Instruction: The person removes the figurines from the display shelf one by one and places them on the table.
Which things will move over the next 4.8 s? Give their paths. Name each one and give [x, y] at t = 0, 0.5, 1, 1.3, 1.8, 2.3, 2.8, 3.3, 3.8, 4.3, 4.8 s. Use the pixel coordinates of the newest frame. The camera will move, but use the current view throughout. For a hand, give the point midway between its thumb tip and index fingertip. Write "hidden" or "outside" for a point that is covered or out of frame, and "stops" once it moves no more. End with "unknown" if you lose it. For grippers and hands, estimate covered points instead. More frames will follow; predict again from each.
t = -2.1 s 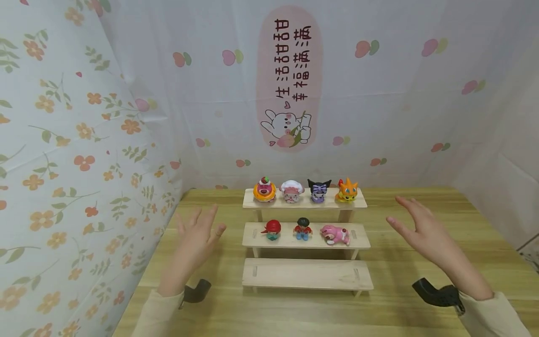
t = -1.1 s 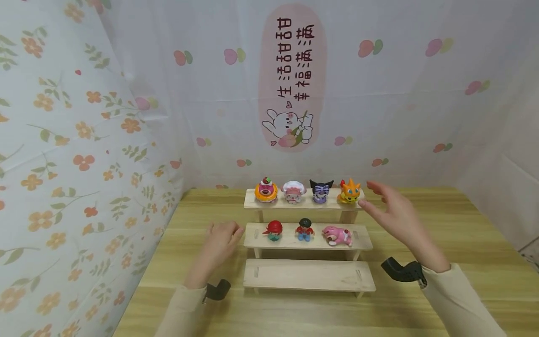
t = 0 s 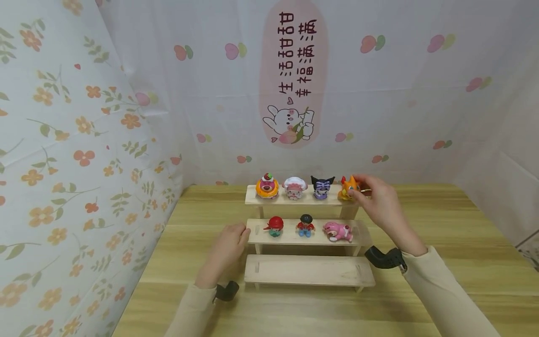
orange dragon figurine: [349, 189] [357, 193] [370, 208] [373, 212] [376, 232] [370, 257] [359, 284] [352, 312] [352, 314] [353, 307] [353, 306]
right hand: [355, 185] [364, 191] [376, 206] [379, 212] [382, 234] [374, 258] [363, 288] [352, 316] [354, 318] [356, 309] [356, 311]

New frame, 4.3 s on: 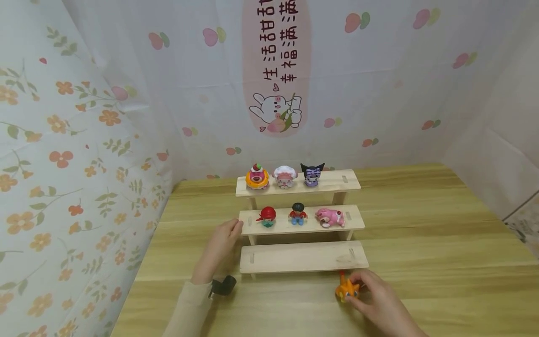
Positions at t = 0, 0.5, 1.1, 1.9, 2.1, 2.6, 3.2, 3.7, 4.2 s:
right hand: [350, 293] [350, 295] [345, 282] [349, 239] [343, 233] [339, 212] [333, 187] [331, 169] [326, 169]

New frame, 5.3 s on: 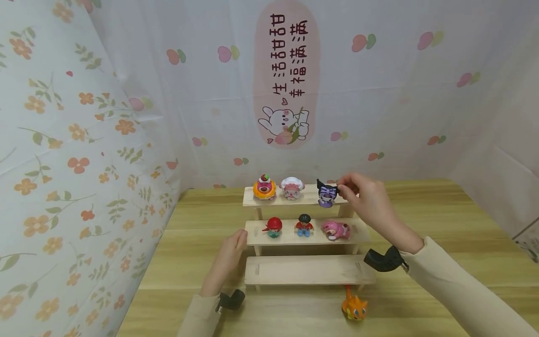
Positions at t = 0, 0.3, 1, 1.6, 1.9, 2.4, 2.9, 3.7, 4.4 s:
black and purple Kuromi figurine: [327, 193] [326, 204] [328, 232] [331, 258] [330, 272] [329, 290] [329, 299] stops
right hand: [343, 187] [342, 198] [344, 229] [348, 256] [346, 269] [343, 288] [340, 296] stops

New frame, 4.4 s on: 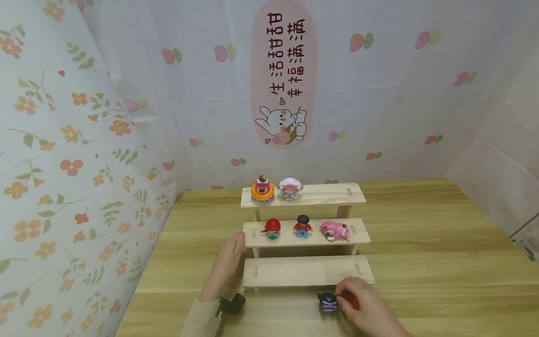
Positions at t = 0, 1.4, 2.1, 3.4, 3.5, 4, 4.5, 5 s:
right hand: [340, 300] [334, 249] [323, 213] [300, 182] [299, 182] [298, 182] [302, 183] [305, 185]

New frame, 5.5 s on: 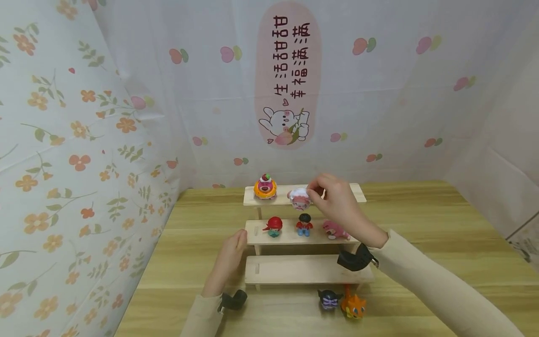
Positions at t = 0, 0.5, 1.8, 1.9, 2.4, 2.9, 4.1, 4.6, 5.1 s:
pink figurine with white hat: [300, 198] [302, 223] [296, 292] [295, 294] [296, 299] [298, 303] stops
right hand: [312, 192] [314, 217] [307, 286] [305, 288] [305, 295] [306, 298] [306, 289] [304, 256] [299, 230]

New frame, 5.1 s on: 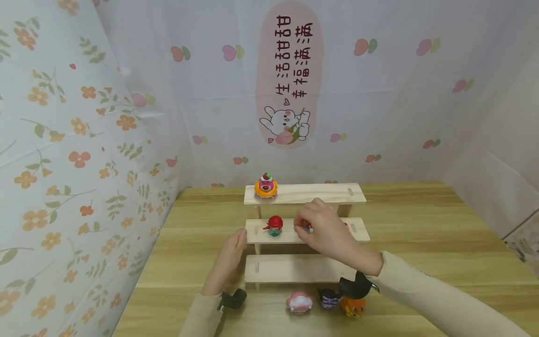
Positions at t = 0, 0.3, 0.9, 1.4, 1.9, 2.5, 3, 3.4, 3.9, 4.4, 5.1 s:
pink bear figurine in orange ring: [266, 187] [266, 187] [266, 187] [266, 187] [265, 187] [265, 188] [268, 191] [273, 202] [271, 227] [270, 262] [266, 298]
right hand: [300, 229] [293, 213] [278, 185] [268, 176] [267, 179] [267, 178] [271, 183] [276, 194] [274, 218] [271, 254] [266, 293]

